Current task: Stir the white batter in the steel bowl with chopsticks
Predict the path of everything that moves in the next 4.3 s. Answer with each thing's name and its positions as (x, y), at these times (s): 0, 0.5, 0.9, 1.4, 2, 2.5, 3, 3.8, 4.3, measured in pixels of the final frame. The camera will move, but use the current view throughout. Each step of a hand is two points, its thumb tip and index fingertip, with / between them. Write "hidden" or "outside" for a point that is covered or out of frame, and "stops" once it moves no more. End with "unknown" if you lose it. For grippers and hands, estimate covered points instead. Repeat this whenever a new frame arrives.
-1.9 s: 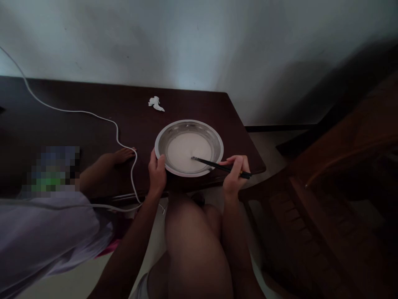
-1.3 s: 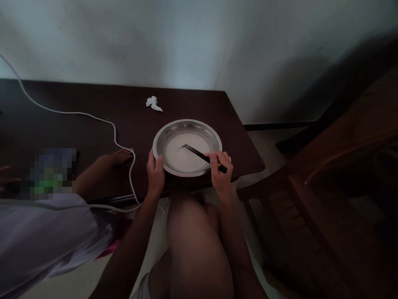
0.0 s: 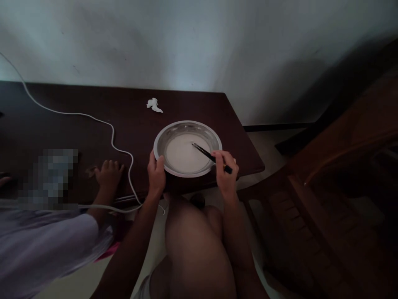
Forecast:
pair of black chopsticks: (212, 158) (224, 163) (221, 161) (225, 167) (207, 162) (209, 158) (220, 161) (217, 160) (225, 166)
right hand: (220, 155)/(213, 156) (234, 155)/(223, 160) (231, 154)/(220, 160) (240, 157)/(226, 163) (216, 157)/(208, 161) (215, 156)/(208, 159) (228, 156)/(219, 160) (226, 155)/(216, 160) (238, 156)/(226, 162)

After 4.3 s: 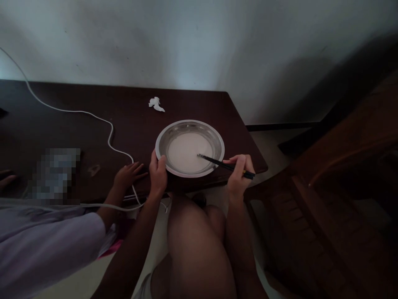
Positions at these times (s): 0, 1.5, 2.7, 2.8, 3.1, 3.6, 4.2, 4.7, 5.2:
pair of black chopsticks: (226, 166) (211, 158) (209, 158) (217, 159) (209, 161) (219, 160) (214, 165) (213, 160) (226, 165)
right hand: (240, 156)/(227, 162) (221, 154)/(213, 157) (220, 156)/(212, 159) (224, 154)/(215, 158) (219, 156)/(211, 159) (227, 155)/(218, 158) (226, 156)/(215, 161) (220, 156)/(212, 159) (235, 156)/(223, 161)

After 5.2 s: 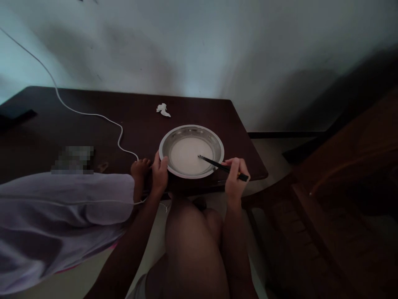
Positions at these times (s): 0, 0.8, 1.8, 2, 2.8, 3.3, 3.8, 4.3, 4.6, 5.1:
pair of black chopsticks: (224, 168) (225, 171) (215, 161) (216, 168) (209, 165) (219, 163) (221, 169) (208, 165) (215, 168) (212, 162)
right hand: (233, 159)/(222, 165) (238, 161)/(225, 163) (222, 158)/(214, 161) (227, 159)/(217, 163) (220, 159)/(212, 162) (225, 159)/(217, 162) (232, 159)/(220, 165) (219, 160)/(211, 164) (228, 159)/(217, 164) (221, 160)/(213, 163)

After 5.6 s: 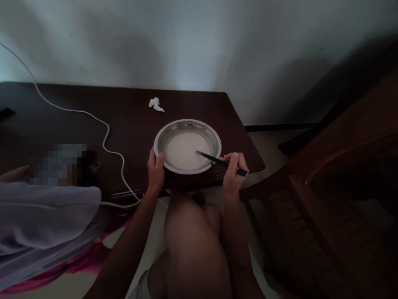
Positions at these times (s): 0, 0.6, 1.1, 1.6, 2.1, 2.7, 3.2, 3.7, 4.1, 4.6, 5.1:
pair of black chopsticks: (221, 163) (204, 160) (212, 158) (220, 163) (207, 162) (223, 165) (210, 163) (213, 157) (219, 159) (214, 163) (211, 156)
right hand: (231, 154)/(220, 160) (213, 154)/(205, 161) (219, 153)/(211, 158) (230, 154)/(219, 160) (221, 152)/(211, 161) (236, 153)/(224, 160) (223, 153)/(213, 160) (221, 153)/(213, 158) (228, 152)/(219, 157) (226, 152)/(216, 159) (219, 153)/(212, 157)

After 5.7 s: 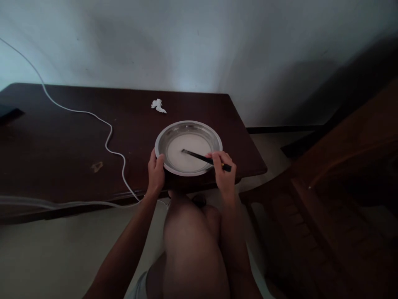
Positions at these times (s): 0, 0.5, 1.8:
pair of black chopsticks: (207, 159) (222, 163) (215, 155)
right hand: (219, 155)/(211, 159) (231, 154)/(221, 159) (224, 151)/(216, 157)

